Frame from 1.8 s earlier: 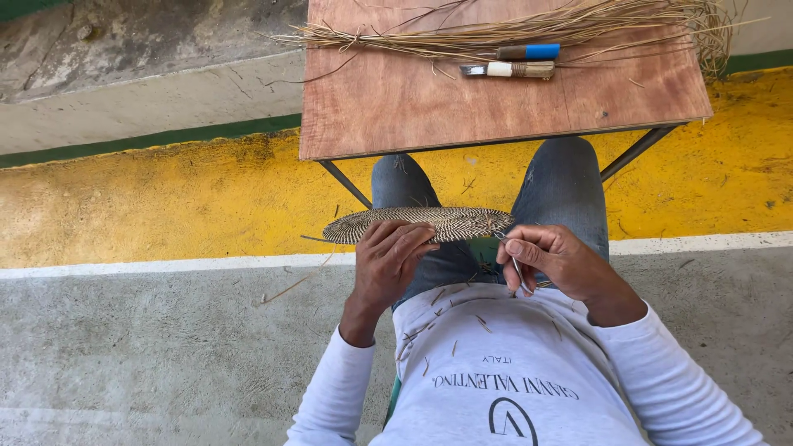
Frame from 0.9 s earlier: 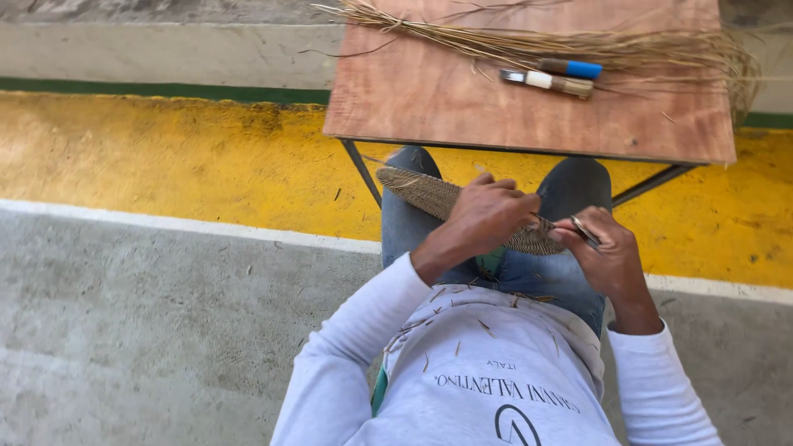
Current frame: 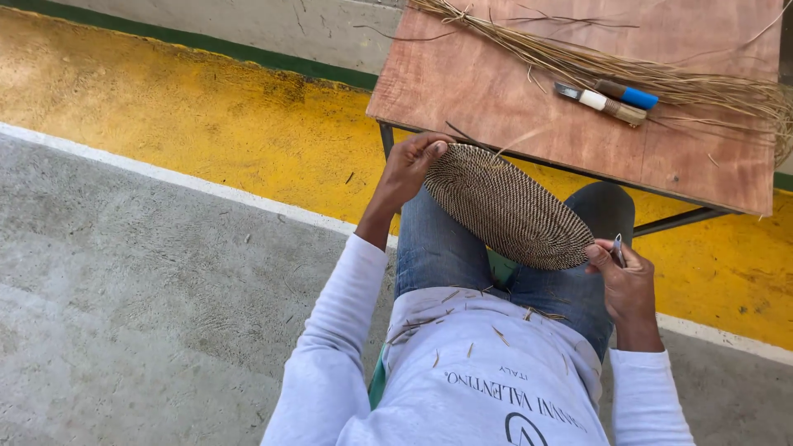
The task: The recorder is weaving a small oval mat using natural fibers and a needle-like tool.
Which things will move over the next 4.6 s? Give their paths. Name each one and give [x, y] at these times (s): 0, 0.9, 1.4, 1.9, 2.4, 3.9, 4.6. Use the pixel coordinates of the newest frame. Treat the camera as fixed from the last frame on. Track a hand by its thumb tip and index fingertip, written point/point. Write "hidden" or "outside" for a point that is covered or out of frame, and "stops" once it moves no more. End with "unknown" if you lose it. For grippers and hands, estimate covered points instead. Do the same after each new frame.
oval woven mat: [508, 206] [435, 222] [433, 239] [478, 242] [479, 249] [538, 229] [539, 231]
small metal nippers: [618, 251] [652, 146] [558, 123] [572, 116] stops
wood-handled knife with white band: [601, 104] [601, 104] [600, 106] [599, 108] [679, 116] [697, 251] [618, 280]
pale weaving fiber strand: [506, 149] [373, 164] [502, 198] [603, 246] [592, 280] hidden [574, 281]
left hand: [446, 145]/[451, 143] [361, 134]/[369, 136] [432, 138]/[436, 138] [534, 138]/[524, 151] [553, 152]/[529, 164] [558, 252]/[565, 228] [556, 262]/[570, 240]
right hand: [588, 251]/[590, 244] [637, 150]/[646, 142] [566, 113]/[568, 104] [601, 126]/[612, 104] [653, 113]/[668, 123] [683, 252]/[667, 231] [613, 282]/[645, 261]

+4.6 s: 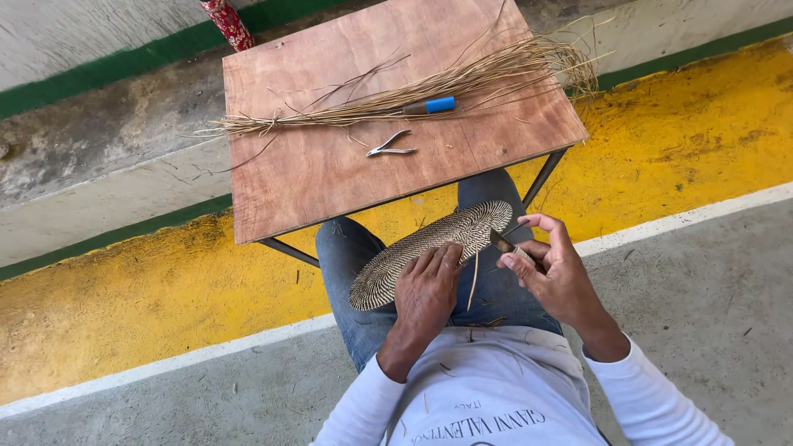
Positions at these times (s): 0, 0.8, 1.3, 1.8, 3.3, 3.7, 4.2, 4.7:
oval woven mat: [430, 251] [428, 255] [423, 257] [393, 251] [397, 262] [396, 265] [394, 271] [390, 272]
wood-handled knife with white band: [514, 251] [519, 246] [527, 243] [674, 195] [495, 243] [501, 244] [500, 252] [499, 251]
pale weaving fiber strand: [473, 281] [466, 279] [462, 282] [413, 263] [444, 284] [438, 286] [434, 297] [430, 300]
left hand: [459, 267]/[457, 244] [456, 270]/[453, 245] [452, 274]/[449, 249] [412, 267]/[408, 240] [428, 278]/[422, 252] [428, 280]/[422, 254] [423, 289]/[420, 262] [418, 291]/[416, 264]
right hand: [506, 259]/[522, 223] [511, 254]/[520, 220] [515, 255]/[515, 222] [669, 192]/[673, 174] [484, 253]/[481, 223] [492, 254]/[481, 223] [503, 262]/[482, 230] [499, 263]/[486, 235]

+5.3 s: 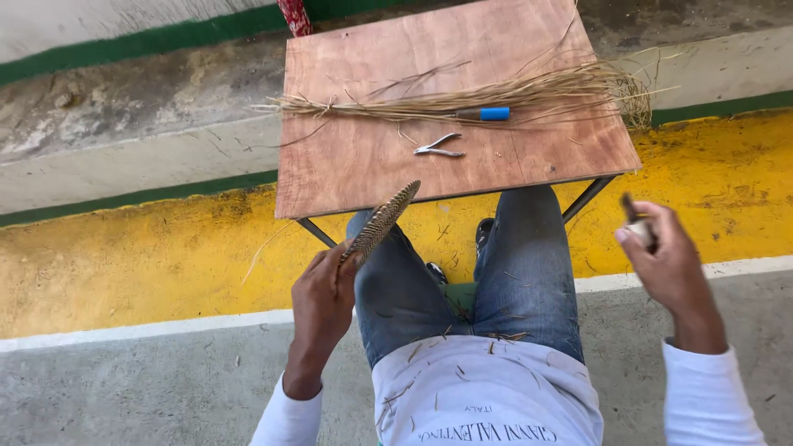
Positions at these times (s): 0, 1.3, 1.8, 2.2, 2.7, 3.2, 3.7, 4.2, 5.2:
oval woven mat: [372, 233] [415, 228] [428, 221] [434, 275] [423, 274] [428, 254] [432, 251] [435, 255] [439, 254]
wood-handled knife with white band: [637, 227] [507, 144] stops
pale weaving fiber strand: [258, 258] hidden [504, 284] [466, 282] [425, 266] [447, 256] [457, 233] [449, 243] [454, 240]
left hand: [355, 259]/[350, 243] [399, 242]/[394, 220] [485, 290]/[449, 234] [404, 260]/[395, 239] [391, 267]/[387, 259] [404, 246]/[406, 238] [415, 247]/[411, 241] [422, 257]/[418, 250] [422, 264]/[418, 252]
right hand: [622, 232]/[638, 205] [510, 149]/[517, 129] [468, 256]/[462, 222] [432, 267]/[419, 247] [435, 260]/[430, 248] [442, 245]/[440, 234] [443, 228]/[444, 221] [447, 224]/[447, 207] [443, 231]/[443, 226]

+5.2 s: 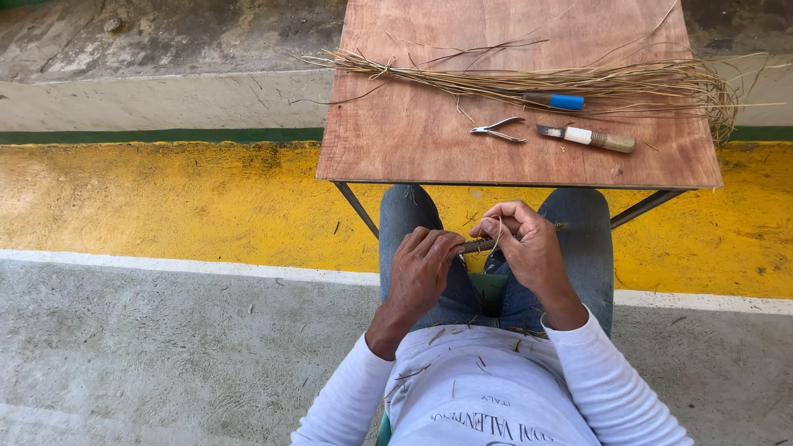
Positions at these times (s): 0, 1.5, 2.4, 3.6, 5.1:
pale weaving fiber strand: [498, 232] [471, 201] [463, 256] [479, 228] hidden
left hand: [461, 251]/[460, 238] [449, 228]/[449, 218] [456, 232]/[447, 228] stops
right hand: [488, 220]/[488, 216] [462, 230]/[463, 226] [457, 318]/[452, 313] [477, 217]/[473, 213] [463, 251]/[464, 244]

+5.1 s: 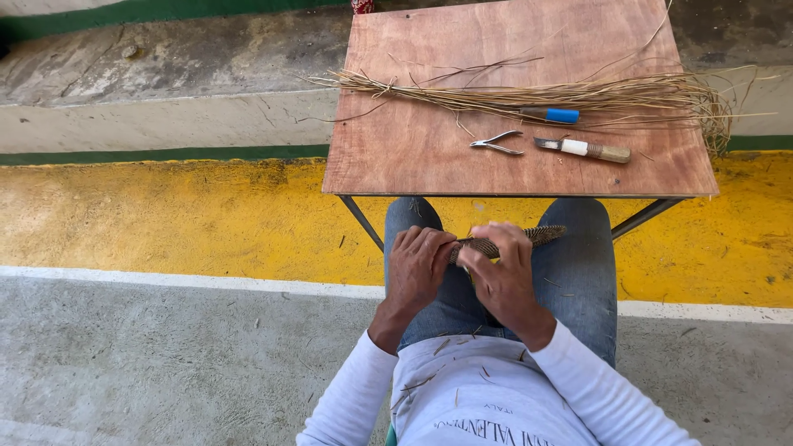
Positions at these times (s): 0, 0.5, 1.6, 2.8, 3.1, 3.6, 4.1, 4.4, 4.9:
pale weaving fiber strand: hidden [463, 256] [469, 243] [477, 244] [482, 245] [491, 240] [485, 242] [476, 239] [471, 228]
left hand: [454, 245]/[450, 238] [458, 249]/[451, 242] [447, 249]/[451, 239] [454, 256]/[454, 244] [455, 255]/[457, 244] [462, 255]/[466, 241] [462, 255]/[463, 243] [458, 251]/[458, 240] [456, 249]/[455, 239]
right hand: [462, 260]/[463, 252] [458, 301]/[454, 298] [474, 225]/[471, 211] [472, 235]/[469, 230] [476, 236]/[473, 230] [483, 232]/[480, 229] [479, 235]/[470, 237] [475, 237]/[471, 219] [467, 251]/[469, 246]

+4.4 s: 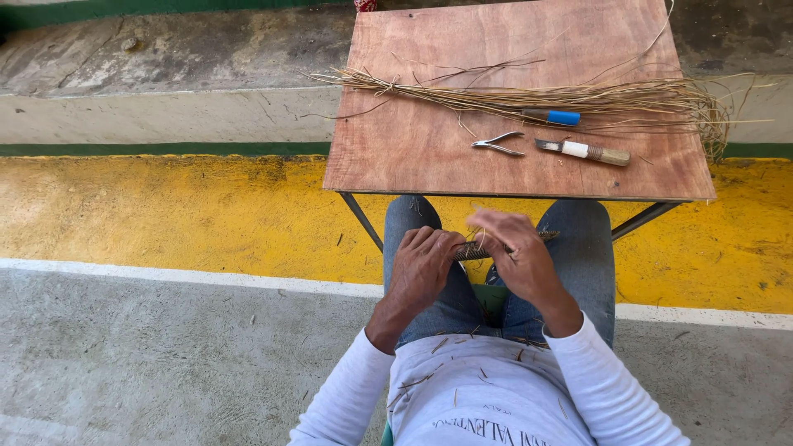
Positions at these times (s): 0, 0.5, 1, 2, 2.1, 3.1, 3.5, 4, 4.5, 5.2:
pale weaving fiber strand: [478, 238] [475, 227] [470, 255] [472, 236] [471, 240] [475, 240] [473, 238] [471, 240] [484, 232] [481, 232]
left hand: [460, 250]/[461, 238] [458, 248]/[458, 238] [465, 253]/[461, 243] [455, 252]/[459, 238] [455, 251]/[458, 237] [458, 254]/[458, 240] [454, 242]/[448, 232] [453, 248]/[439, 244] [447, 237]/[452, 225] [470, 233]/[459, 227]
right hand: [478, 236]/[474, 218] [470, 250]/[471, 244] [466, 285]/[464, 279] [480, 226]/[478, 214] [476, 228]/[475, 217] [473, 237]/[469, 235] [479, 245]/[478, 231] [478, 247]/[478, 234] [489, 241]/[488, 231] [487, 239]/[489, 228]

